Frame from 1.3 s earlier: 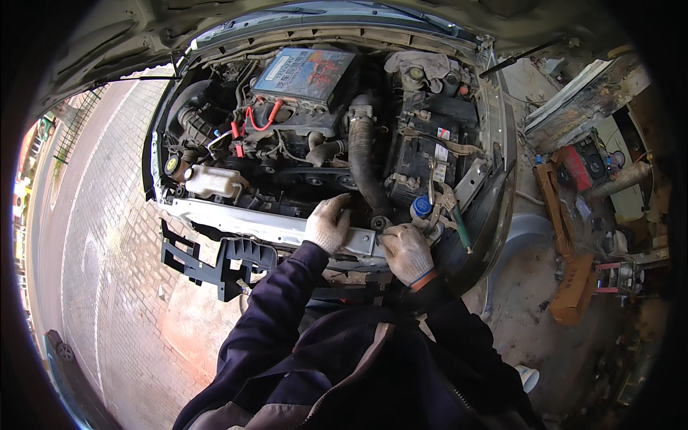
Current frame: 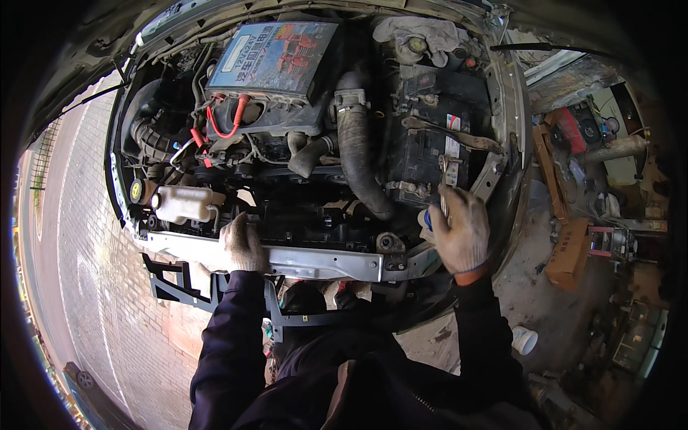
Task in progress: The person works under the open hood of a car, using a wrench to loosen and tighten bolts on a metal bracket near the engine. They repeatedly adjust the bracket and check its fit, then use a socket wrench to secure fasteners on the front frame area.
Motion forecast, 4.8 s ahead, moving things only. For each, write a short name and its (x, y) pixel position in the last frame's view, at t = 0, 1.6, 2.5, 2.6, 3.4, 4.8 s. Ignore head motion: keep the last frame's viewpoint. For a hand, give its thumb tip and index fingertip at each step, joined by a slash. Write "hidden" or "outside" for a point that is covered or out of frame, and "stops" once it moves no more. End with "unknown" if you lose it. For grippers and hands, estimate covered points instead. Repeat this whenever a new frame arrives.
metal ratchet wrench: (444, 188) (411, 257) (410, 290) (410, 290) (416, 265) (416, 268)
left hand: (249, 227)/(243, 214) (263, 220)/(259, 211) (271, 220)/(267, 211) (279, 225)/(276, 213) (404, 271)/(406, 254) (401, 284)/(406, 261)
right hand: (432, 209)/(444, 187) (412, 267)/(414, 262) (406, 272)/(414, 251) (407, 273)/(413, 254) (418, 275)/(418, 254) (407, 274)/(422, 264)

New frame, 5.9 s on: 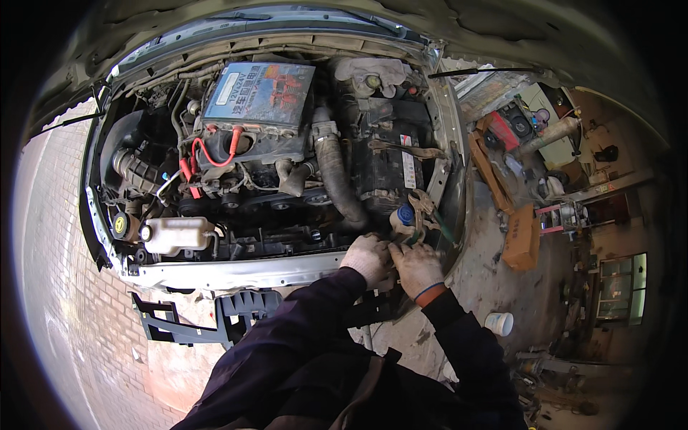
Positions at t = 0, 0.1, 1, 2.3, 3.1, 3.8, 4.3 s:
metal ratchet wrench: (396, 261) (396, 261) (398, 258) (395, 257) (397, 258) (398, 252) (399, 247)
right hand: (391, 258)/(394, 242) (392, 259)/(396, 246) (391, 262)/(402, 253) (394, 264)/(401, 260) (393, 264)/(403, 260) (398, 258)/(398, 250) (393, 263)/(398, 255)

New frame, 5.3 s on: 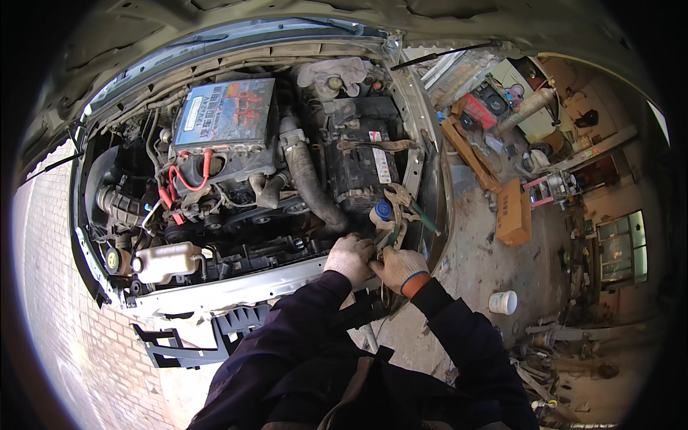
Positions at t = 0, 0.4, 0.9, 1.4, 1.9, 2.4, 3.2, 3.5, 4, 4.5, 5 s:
left hand: (372, 262)/(373, 249) (371, 262)/(373, 248) (372, 262)/(374, 248) (372, 260)/(373, 249) (372, 263)/(372, 247) (372, 262)/(372, 247) (341, 277)/(331, 246) (342, 277)/(331, 246) (341, 276)/(332, 247) (342, 276)/(332, 246) (347, 233)/(345, 224)

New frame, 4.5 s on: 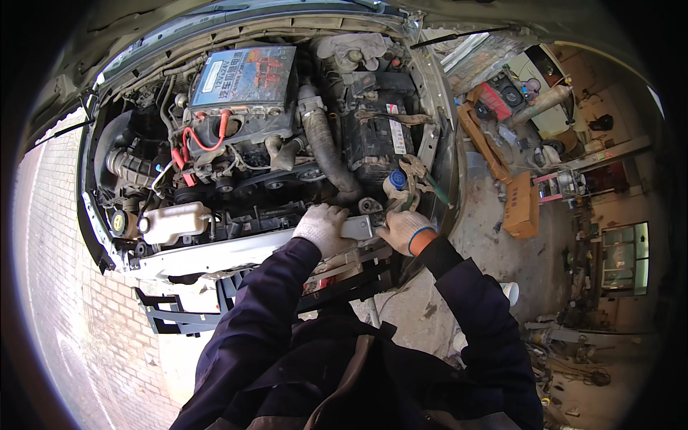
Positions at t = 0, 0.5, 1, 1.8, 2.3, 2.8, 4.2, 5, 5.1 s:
left hand: (352, 244)/(344, 213) (360, 201)/(358, 193) (374, 204)/(363, 207) (373, 204)/(366, 207) (354, 205)/(345, 195) (239, 215)/(234, 215) (232, 214)/(228, 218) stops
right hand: (382, 230)/(392, 227) (383, 226)/(391, 220) (380, 235)/(392, 233) (382, 237)/(390, 238) (378, 224)/(384, 240) (381, 227)/(395, 229) stops

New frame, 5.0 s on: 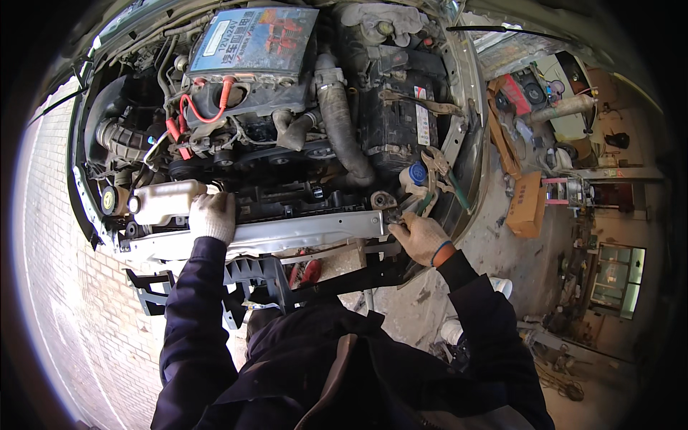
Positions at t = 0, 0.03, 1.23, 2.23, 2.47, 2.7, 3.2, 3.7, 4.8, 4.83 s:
metal ratchet wrench: (402, 223) (402, 223) hidden (405, 223) (400, 246) (380, 252) (406, 231) (384, 248) hidden hidden
right hand: (391, 227)/(405, 226) (390, 227)/(406, 226) (387, 215)/(395, 218) (393, 226)/(411, 224) (393, 216)/(390, 235) (400, 210)/(386, 226) (396, 224)/(400, 238) (409, 211)/(393, 228) (407, 217)/(407, 231) (408, 215)/(407, 229)

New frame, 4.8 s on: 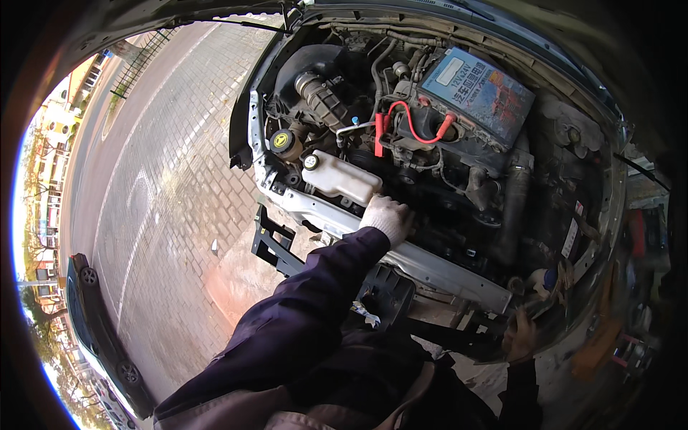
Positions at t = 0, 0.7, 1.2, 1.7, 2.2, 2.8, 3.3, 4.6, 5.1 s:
metal ratchet wrench: hidden (512, 323) (496, 329) (494, 329) (518, 318) (494, 328) (499, 333) (509, 324) (496, 332)
right hand: (523, 307)/(515, 318) (515, 307)/(506, 325) (516, 305)/(497, 317) (529, 309)/(507, 311) (512, 311)/(504, 325) (525, 307)/(504, 315) (525, 306)/(508, 318) (520, 305)/(501, 326) (526, 309)/(506, 317)

